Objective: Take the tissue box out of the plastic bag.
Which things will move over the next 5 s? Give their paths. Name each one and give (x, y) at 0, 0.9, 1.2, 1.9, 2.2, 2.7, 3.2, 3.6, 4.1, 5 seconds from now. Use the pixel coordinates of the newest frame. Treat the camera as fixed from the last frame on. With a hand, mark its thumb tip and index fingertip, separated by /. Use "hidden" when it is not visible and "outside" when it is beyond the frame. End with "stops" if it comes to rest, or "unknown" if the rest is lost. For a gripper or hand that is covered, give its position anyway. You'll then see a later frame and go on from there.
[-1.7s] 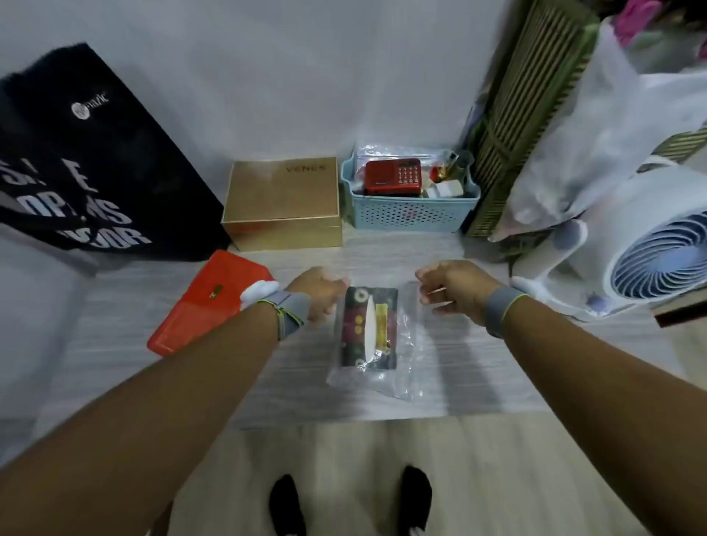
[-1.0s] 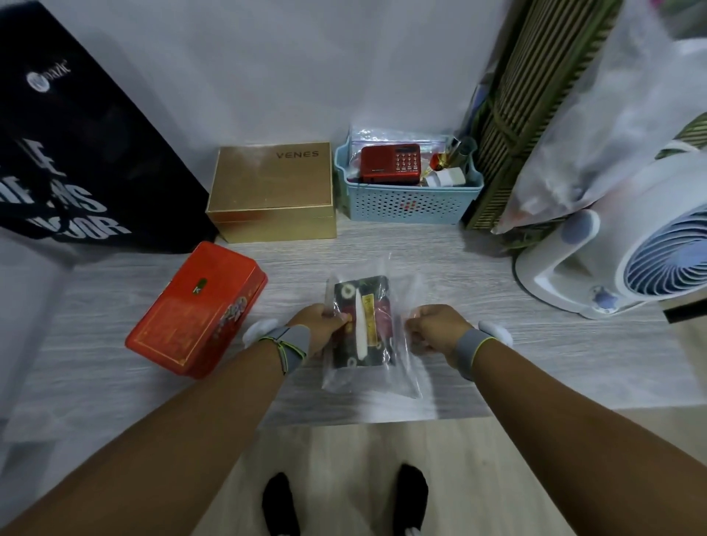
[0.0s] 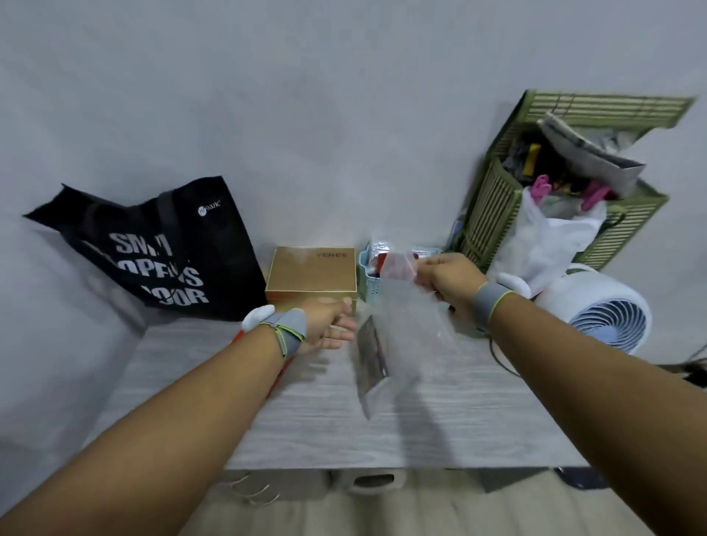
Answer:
clear plastic zip bag: (400, 332) (366, 357) (361, 357) (365, 357) (362, 360) (367, 365) (363, 365) (356, 366) (353, 367) (340, 367)
dark printed tissue pack: (372, 356) (365, 372) (361, 371) (363, 371) (360, 374) (357, 382) (346, 390) (343, 389) (341, 391) (332, 392)
left hand: (348, 299)/(350, 313) (347, 305)/(343, 325) (344, 311)/(343, 317) (351, 312)/(347, 316) (343, 320)/(345, 319) (339, 323)/(338, 321) (336, 317)/(336, 317) (333, 317)/(332, 316) (336, 310)/(332, 322) (320, 307)/(320, 312)
right hand: (417, 280)/(411, 278) (355, 333)/(365, 317) (347, 335)/(364, 319) (352, 337)/(368, 314) (350, 335)/(363, 323) (356, 317)/(361, 328) (356, 311)/(362, 321) (354, 326)/(355, 321) (352, 320)/(356, 313) (370, 330)/(353, 341)

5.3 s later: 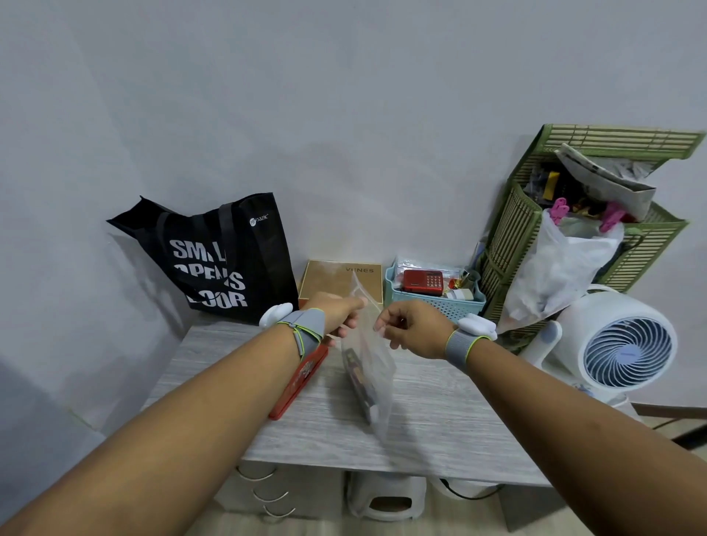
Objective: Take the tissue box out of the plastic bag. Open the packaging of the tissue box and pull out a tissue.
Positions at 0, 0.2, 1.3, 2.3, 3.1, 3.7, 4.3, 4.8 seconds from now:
clear plastic zip bag: (369, 359) (365, 364) (360, 353) (364, 352) (378, 371) (392, 387) (404, 382) (382, 391)
dark printed tissue pack: (360, 384) (354, 383) (350, 378) (349, 375) (348, 385) (352, 395) (383, 386) (470, 387)
left hand: (367, 301)/(358, 317) (376, 303)/(365, 327) (344, 308)/(342, 318) (329, 305)/(327, 316) (335, 328)/(335, 334) (335, 378)/(324, 384) (351, 361)/(350, 370) (330, 366)/(323, 373)
right hand: (384, 329)/(378, 331) (381, 327)/(378, 328) (384, 310)/(395, 323) (422, 312)/(416, 312) (395, 353)/(404, 346) (388, 377)/(390, 386) (393, 377)/(394, 382) (472, 371)/(472, 376)

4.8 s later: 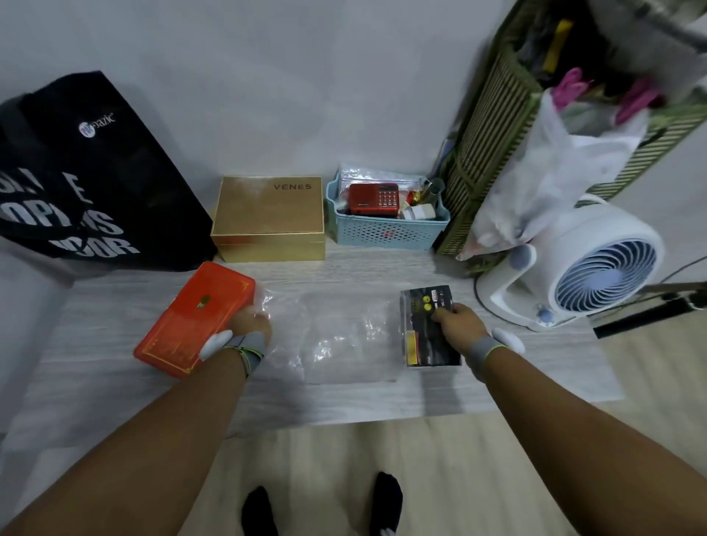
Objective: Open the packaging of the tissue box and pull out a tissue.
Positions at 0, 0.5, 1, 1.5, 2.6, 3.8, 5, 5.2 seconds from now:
clear plastic zip bag: (331, 336) (352, 344) (333, 387) stops
dark printed tissue pack: (430, 326) (422, 267) (311, 273) (288, 283) (268, 245) (270, 265) (267, 270) (269, 272)
left hand: (267, 314)/(261, 321) (300, 321)/(266, 307) (281, 270)/(295, 268) (264, 280)/(275, 259) (245, 230)/(250, 227) (261, 268)/(255, 269) (260, 270)/(252, 274) (261, 267)/(247, 276)
right hand: (433, 313)/(432, 316) (447, 285)/(448, 268) (339, 299)/(328, 276) (307, 265)/(298, 236) (305, 237)/(318, 241) (295, 261)/(312, 254) (297, 260)/(293, 242) (305, 259)/(280, 227)

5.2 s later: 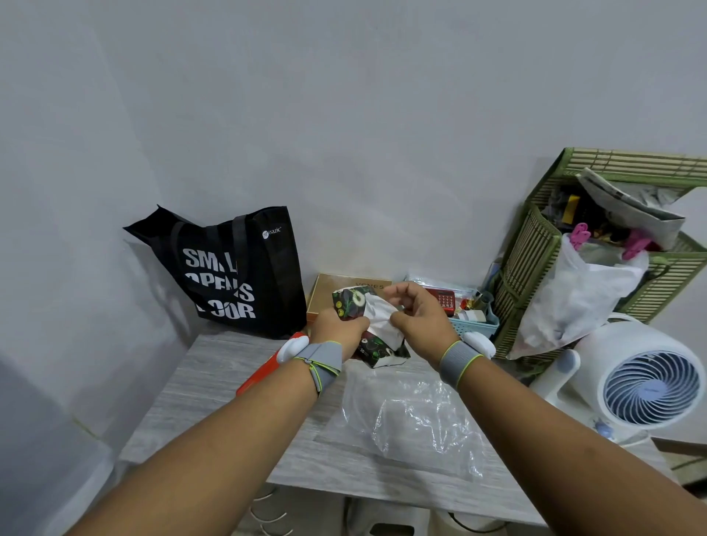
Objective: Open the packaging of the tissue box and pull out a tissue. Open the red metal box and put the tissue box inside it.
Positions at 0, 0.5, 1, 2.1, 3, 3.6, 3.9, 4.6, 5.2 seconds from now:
dark printed tissue pack: (370, 325) (370, 330) (374, 335) (363, 328) (379, 403) (378, 425) stops
red metal box base: (263, 371) (263, 371) (263, 371) (263, 371) (263, 371) (263, 371) (290, 370) (311, 343) (343, 338)
red slotted metal lid: hidden hidden hidden hidden hidden hidden hidden (334, 342) (364, 332)
left hand: (366, 320)/(360, 323) (370, 325)/(367, 323) (376, 329)/(373, 330) (358, 297)/(355, 315) (371, 397)/(362, 384) (327, 378)/(323, 365) (309, 399)/(278, 349) (323, 342)/(302, 334) (350, 337)/(348, 336)
right hand: (395, 319)/(384, 295) (391, 302)/(389, 293) (390, 297)/(386, 287) (385, 315)/(388, 300) (397, 404)/(400, 388) (394, 410)/(398, 413) (408, 398)/(403, 395) (353, 357)/(357, 355) (360, 356)/(356, 358)

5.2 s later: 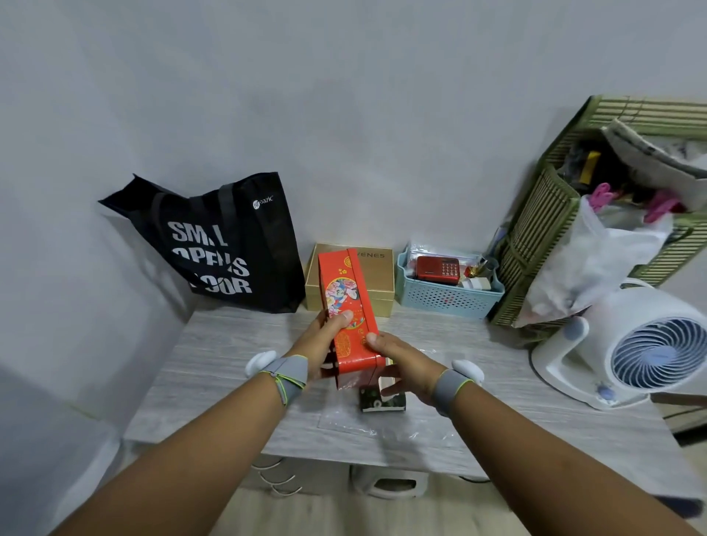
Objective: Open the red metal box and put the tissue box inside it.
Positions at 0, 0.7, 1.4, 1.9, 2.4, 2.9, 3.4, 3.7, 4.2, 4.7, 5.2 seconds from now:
dark printed tissue pack: (382, 396) (382, 396) (382, 396) (382, 396) (382, 396) (382, 396) (382, 396) (386, 389) (377, 388) (373, 370) (316, 365)
red metal box base: (346, 316) (358, 317) (357, 319) (344, 317) (331, 330) (333, 345) (321, 356) (313, 360) (304, 367) stops
red slotted metal lid: (368, 308) (380, 307) (381, 310) (406, 312) (441, 343) (441, 382) stops
left hand: (354, 314)/(351, 313) (362, 315)/(359, 321) (355, 315)/(357, 324) (336, 314)/(347, 325) (322, 322)/(330, 332) (325, 334)/(328, 345) (312, 357)/(321, 362) (297, 353)/(302, 365) (280, 370)/(287, 368) (276, 371)/(280, 359) (263, 366)/(273, 357)
right hand: (365, 336)/(360, 335) (379, 341)/(369, 356) (386, 338)/(370, 357) (412, 340)/(388, 339) (466, 383)/(453, 361) (459, 410)/(459, 398) (392, 369)/(406, 360) (398, 365)/(393, 373) (384, 372)/(380, 380) (373, 366)/(371, 361) (325, 359)/(333, 349)

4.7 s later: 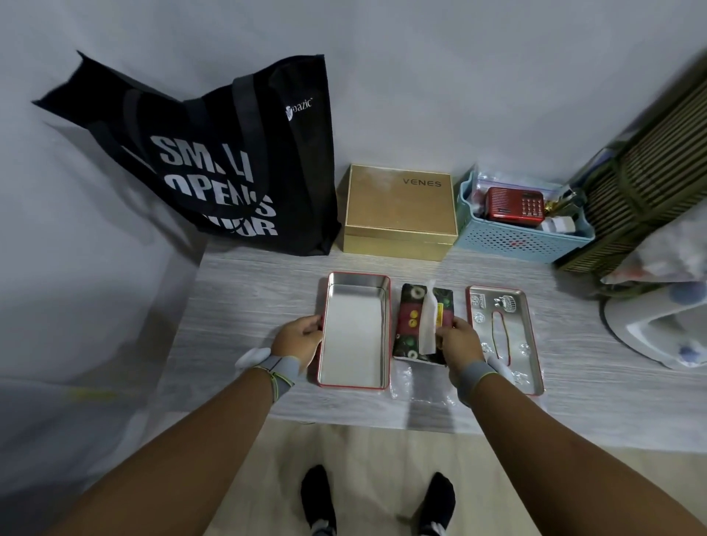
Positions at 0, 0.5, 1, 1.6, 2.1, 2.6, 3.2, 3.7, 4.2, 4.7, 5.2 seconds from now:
dark printed tissue pack: (423, 324) (362, 323) (361, 337) (361, 337) (361, 337) (361, 337) hidden hidden hidden hidden hidden
red slotted metal lid: (504, 339) (504, 339) (504, 339) (499, 340) (498, 341) (456, 285) (349, 311) (353, 325) (357, 329) stops
left hand: (320, 334)/(321, 318) (307, 333)/(316, 319) (337, 304)/(350, 297) (478, 323)/(475, 329) (493, 311)/(483, 328) (425, 294)/(436, 284) (320, 333)/(323, 313) (326, 344)/(326, 319) (338, 352)/(336, 314) (341, 351)/(338, 303) (343, 349)/(337, 300)
right hand: (436, 330)/(432, 322) (383, 326)/(388, 310) (455, 338)/(452, 320) (538, 347)/(544, 332) (538, 342)/(538, 333) (509, 270)/(496, 278) (376, 320)/(377, 300) (375, 324)/(375, 306) (378, 333)/(380, 307) (386, 334)/(388, 296) (386, 361)/(387, 294)

